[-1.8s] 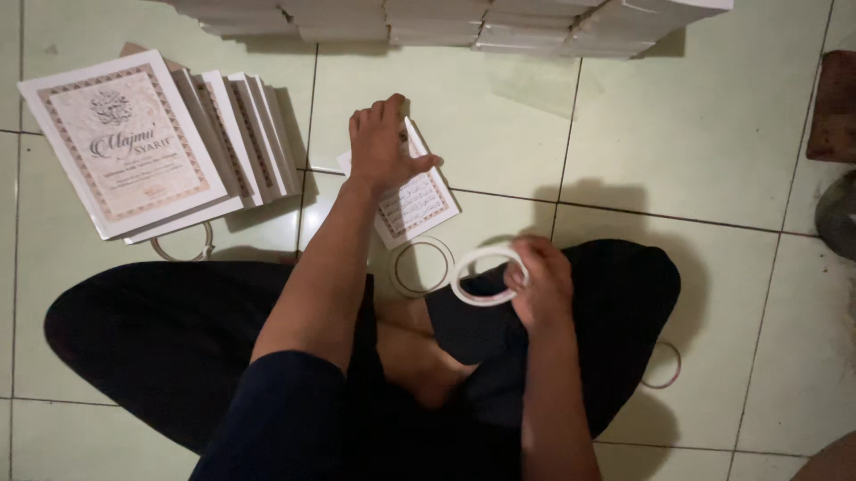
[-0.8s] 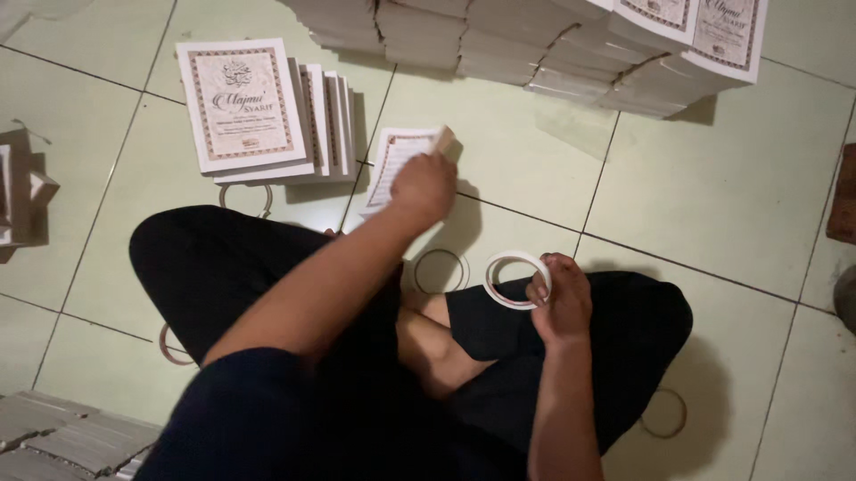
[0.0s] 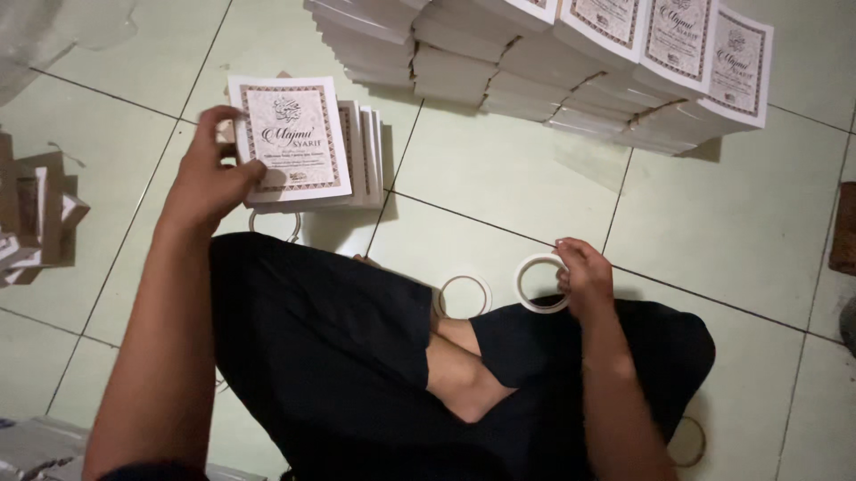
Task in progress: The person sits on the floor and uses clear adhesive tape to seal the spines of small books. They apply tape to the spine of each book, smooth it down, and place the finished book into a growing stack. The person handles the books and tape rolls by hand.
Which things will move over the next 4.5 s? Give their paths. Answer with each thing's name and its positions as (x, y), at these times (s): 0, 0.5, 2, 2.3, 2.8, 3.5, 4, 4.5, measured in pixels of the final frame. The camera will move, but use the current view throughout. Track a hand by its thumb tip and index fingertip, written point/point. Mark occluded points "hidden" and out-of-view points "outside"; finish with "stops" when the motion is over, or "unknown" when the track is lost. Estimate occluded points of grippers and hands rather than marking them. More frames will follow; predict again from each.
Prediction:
white tape roll: (543, 283) (573, 276) (583, 269) stops
stack of small white books: (297, 154) (287, 142) (309, 159) (328, 176) (509, 226) (489, 211) (493, 198) (487, 202)
left hand: (262, 172)/(243, 114) (292, 144)/(278, 152) (311, 169)/(289, 177) (345, 190)/(317, 181) (435, 197)/(405, 132) (463, 212)/(440, 154) (461, 244)/(445, 158) (459, 229)/(444, 163)
right hand: (561, 243)/(558, 241) (573, 239)/(586, 234) (352, 182)/(356, 192) (367, 183)/(350, 183) (541, 276)/(557, 232) (508, 246)/(537, 187) (512, 235)/(541, 184) (470, 255)/(491, 145)

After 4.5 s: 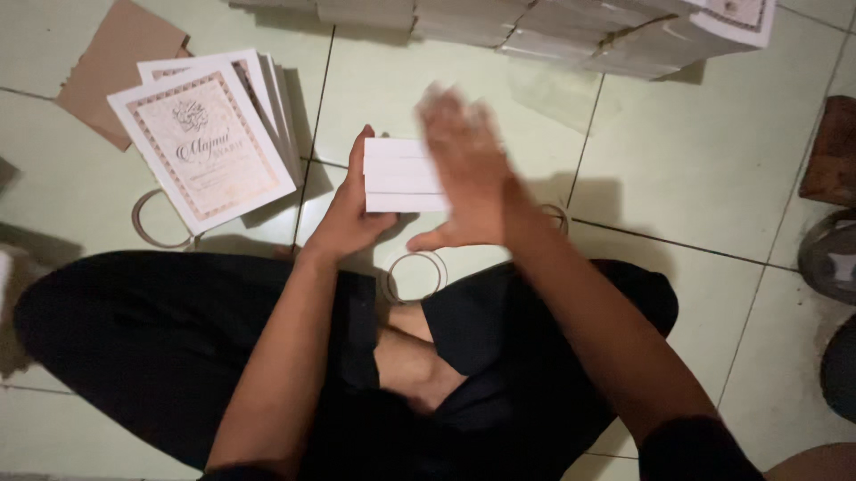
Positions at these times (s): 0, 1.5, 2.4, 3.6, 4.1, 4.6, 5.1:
stack of small white books: (425, 174) (779, 98) (754, 55) stops
stack of small white books: (207, 144) (207, 144) (207, 144) (224, 140) (236, 162) (340, 206) (414, 193)
left hand: (393, 213)/(364, 129) (514, 229)/(472, 182) (504, 249)/(475, 184) (224, 155)/(196, 172) (239, 182)/(216, 187) (337, 233)/(323, 228) (397, 251)/(345, 154)
right hand: (407, 251)/(418, 106) (808, 94)/(790, 95) (855, 55)/outside (188, 119)/(231, 135) (214, 160)/(266, 150) (339, 218)/(361, 192) (438, 239)/(434, 165)

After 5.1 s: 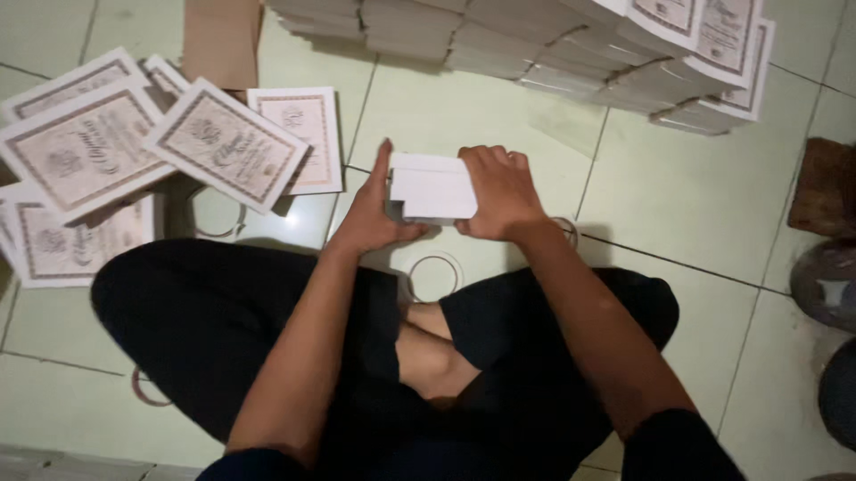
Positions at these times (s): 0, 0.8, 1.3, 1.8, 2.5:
stack of small white books: (441, 187) (456, 192) (453, 192) (445, 191) (677, 234)
left hand: (425, 233)/(385, 145) (427, 228)/(410, 151) (425, 232)/(399, 153) (434, 229)/(417, 155) (496, 204)/(468, 156)
right hand: (461, 228)/(461, 162) (483, 236)/(517, 166) (487, 232)/(512, 165) (466, 244)/(449, 143) (767, 238)/(763, 220)

